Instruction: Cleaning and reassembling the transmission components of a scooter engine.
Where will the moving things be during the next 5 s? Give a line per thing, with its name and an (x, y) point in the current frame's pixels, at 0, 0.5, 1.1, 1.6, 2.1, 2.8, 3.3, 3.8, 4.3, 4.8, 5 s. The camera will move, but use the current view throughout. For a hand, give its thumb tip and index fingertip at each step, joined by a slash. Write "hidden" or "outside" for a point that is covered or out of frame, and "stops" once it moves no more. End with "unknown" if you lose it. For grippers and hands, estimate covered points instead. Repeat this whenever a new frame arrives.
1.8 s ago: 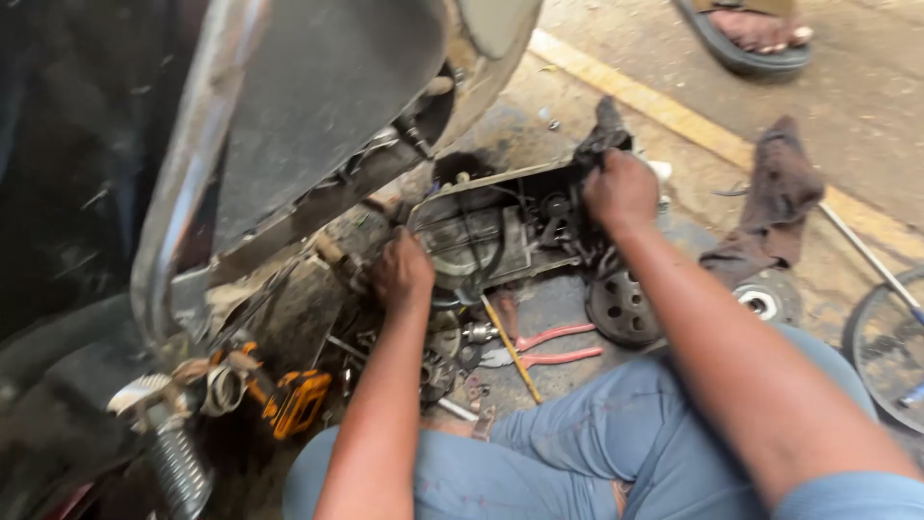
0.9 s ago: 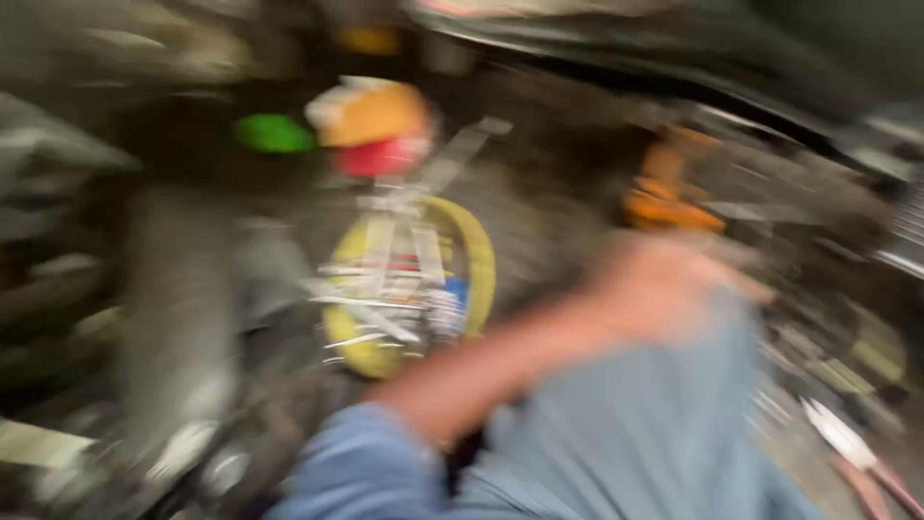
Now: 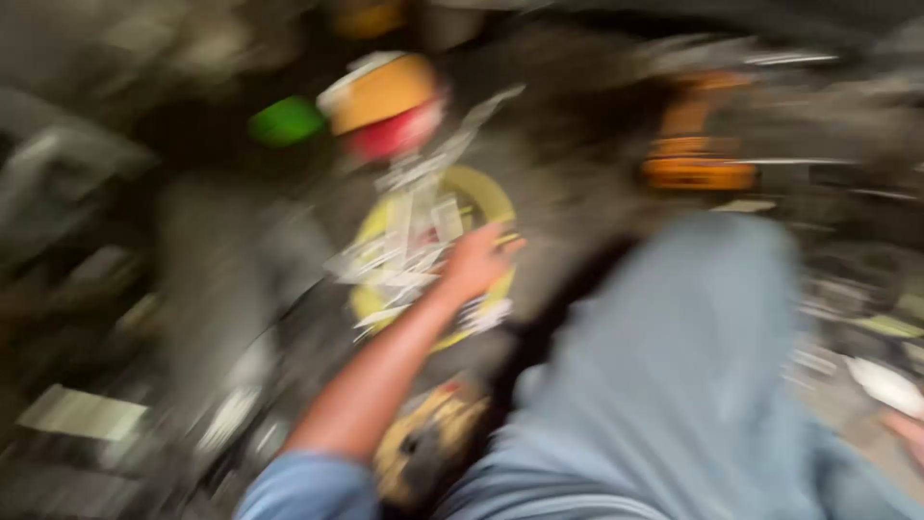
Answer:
black-and-white patterned cloth: (484, 312) (478, 292) (836, 226) (915, 278) outside outside (896, 346) outside outside outside outside
left hand: (517, 247)/(500, 242) (510, 345)/(494, 322) (701, 224)/(703, 224) (861, 211)/(923, 235) (886, 245)/outside outside (832, 197)/outside (862, 204)/outside (880, 184)/outside outside outside

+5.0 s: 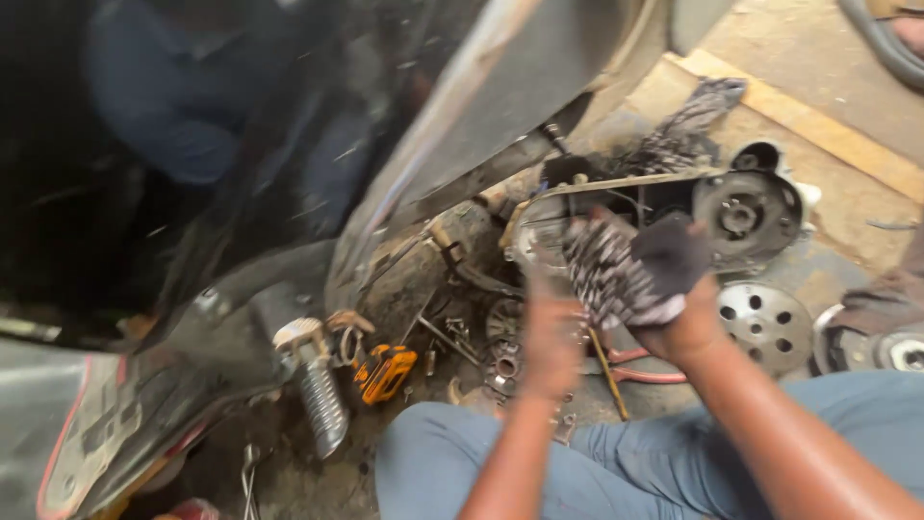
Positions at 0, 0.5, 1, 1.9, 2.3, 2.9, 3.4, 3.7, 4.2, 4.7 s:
black-and-white patterned cloth: (632, 270) (574, 288) (546, 298) (552, 303) (582, 287) (595, 289) (580, 274) (545, 272) (592, 304) (610, 318)
left hand: (585, 304)/(539, 249) (545, 288)/(557, 299) (552, 282)/(555, 279) (531, 276)/(553, 286) (575, 291)/(575, 275) (582, 298)/(586, 287) (587, 293)/(595, 263) (576, 277)/(582, 280) (619, 296)/(633, 275) (543, 291)/(633, 267)
right hand: (697, 229)/(639, 234) (596, 292)/(605, 307) (539, 400)/(527, 306) (578, 405)/(546, 357) (583, 417)/(573, 371) (577, 419)/(579, 365) (681, 318)/(615, 229) (563, 427)/(550, 281) (718, 278)/(618, 197) (604, 291)/(597, 276)

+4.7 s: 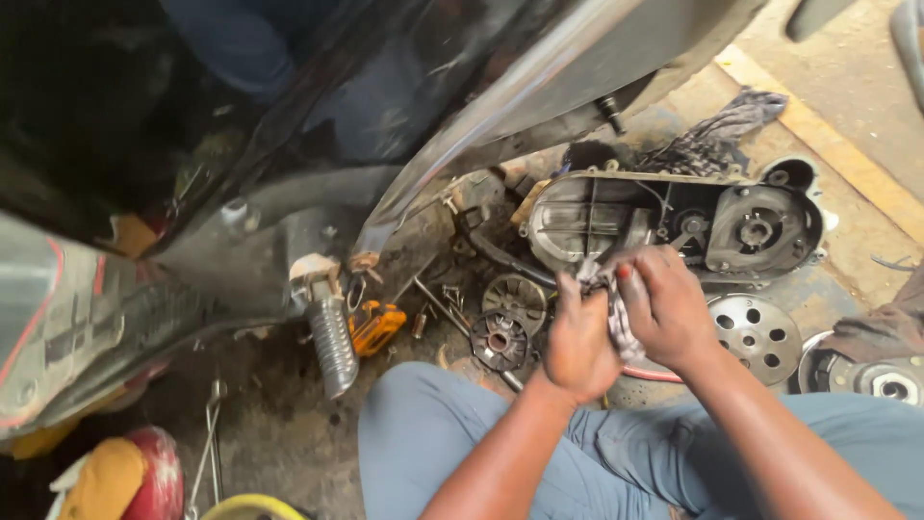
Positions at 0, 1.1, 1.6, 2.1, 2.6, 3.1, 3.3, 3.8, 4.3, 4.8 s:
black-and-white patterned cloth: (618, 311) (650, 283) (639, 302) (599, 302) (600, 300) (656, 275) (581, 297) (593, 273) (646, 266) (607, 308)
left hand: (558, 274)/(647, 265) (489, 287)/(574, 221) (481, 267)/(583, 213) (604, 280)/(613, 275) (604, 267)/(573, 242) (643, 312)/(596, 235) (616, 320)/(592, 251) (621, 335)/(586, 261) (643, 347)/(631, 270) (663, 384)/(631, 286)
right hand: (616, 283)/(610, 268) (673, 234)/(653, 238) (653, 263)/(636, 264) (625, 270)/(604, 289) (638, 259)/(616, 259) (688, 228)/(658, 237) (591, 330)/(572, 286) (592, 303)/(584, 260) (667, 242)/(645, 233) (599, 291)/(596, 268)

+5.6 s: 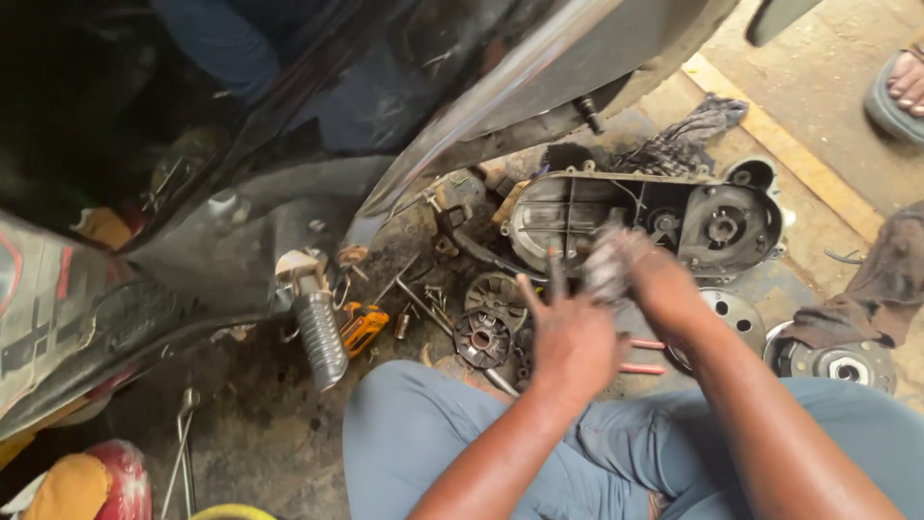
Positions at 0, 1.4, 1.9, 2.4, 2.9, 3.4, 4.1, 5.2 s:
black-and-white patterned cloth: (608, 267) (547, 329) (605, 412) (568, 411) (536, 335) (542, 411) hidden (587, 254)
left hand: (633, 348)/(606, 303) (539, 376)/(538, 357) (536, 424)/(539, 384) (526, 445)/(513, 421) (532, 442)/(515, 415) (559, 466)/(569, 438) (655, 341)/(600, 226) (535, 235)/(575, 230)
right hand: (628, 251)/(612, 250) (552, 358)/(540, 298) (589, 429)/(553, 410) (532, 340)/(526, 349) (584, 335)/(540, 296) (521, 401)/(500, 353) (555, 359)/(543, 333) (673, 254)/(601, 263)

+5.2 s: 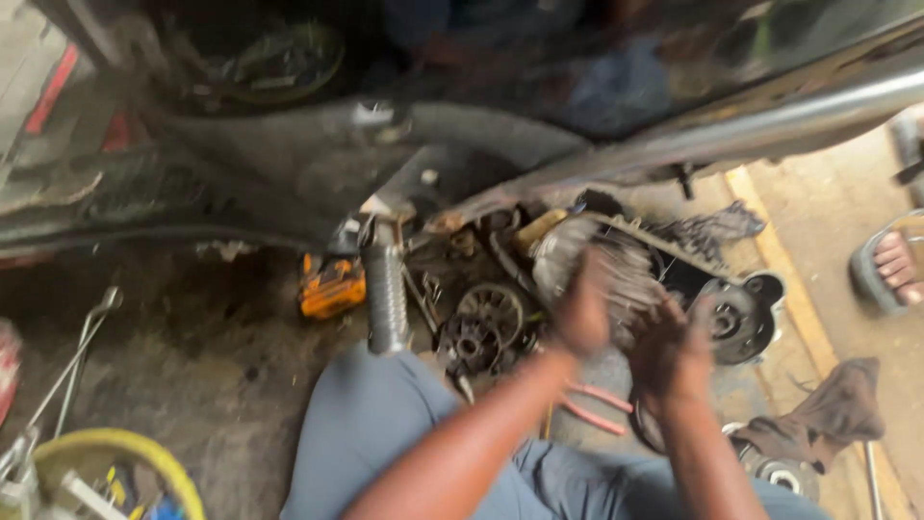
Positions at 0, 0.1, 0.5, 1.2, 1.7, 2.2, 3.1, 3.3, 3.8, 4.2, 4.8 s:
black-and-white patterned cloth: (624, 286) (616, 323) (622, 278) (637, 251) (613, 295) (696, 294) (595, 274) (621, 303) (612, 344) (718, 414) (587, 214)
left hand: (576, 251)/(612, 258) (712, 373)/(681, 295) (592, 233)/(609, 249) (608, 272)/(622, 257) (553, 253)/(619, 272) (579, 263)/(657, 263) (619, 267)/(615, 248) (615, 246)/(602, 250) (596, 272)/(599, 269) (684, 409)/(666, 417) (557, 243)/(551, 240)
right hand: (719, 310)/(634, 298) (667, 317)/(622, 295) (620, 314)/(634, 275) (622, 311)/(647, 252) (611, 336)/(604, 296) (712, 278)/(725, 263) (611, 318)/(607, 290) (638, 346)/(628, 336) (637, 406)/(639, 384) (722, 419)/(733, 393) (566, 224)/(567, 216)

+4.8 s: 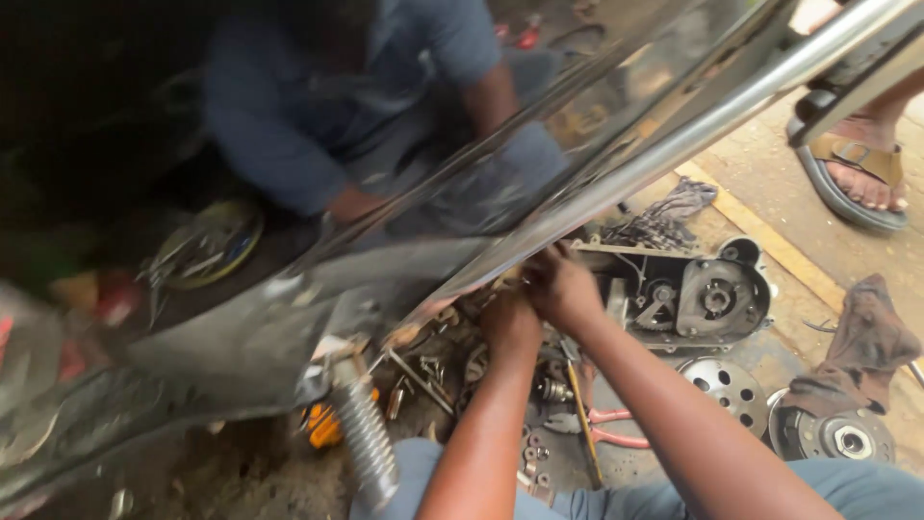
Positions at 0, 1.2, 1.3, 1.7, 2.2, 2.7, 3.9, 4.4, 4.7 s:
black-and-white patterned cloth: (543, 263) (738, 252) (715, 251) (819, 229) (799, 327) (760, 291) (741, 313) (843, 316) (816, 342)
metal transmission cover: (645, 298) (630, 303) (626, 304) (636, 302) (629, 310) (630, 302) stops
left hand: (526, 295)/(519, 293) (516, 297)/(516, 304) (517, 298)/(517, 304) (518, 296)/(518, 306) (518, 302)/(517, 311) (518, 296)/(513, 302) (519, 294)/(512, 301) (518, 288)/(511, 295) (514, 288)/(505, 289)
right hand: (527, 279)/(526, 270) (742, 250)/(749, 245) (719, 244)/(725, 237) (802, 251)/(795, 239) (783, 313)/(783, 306) (765, 295)/(761, 274) (735, 309)/(746, 312) (828, 286)/(850, 278) (812, 320)/(812, 309)

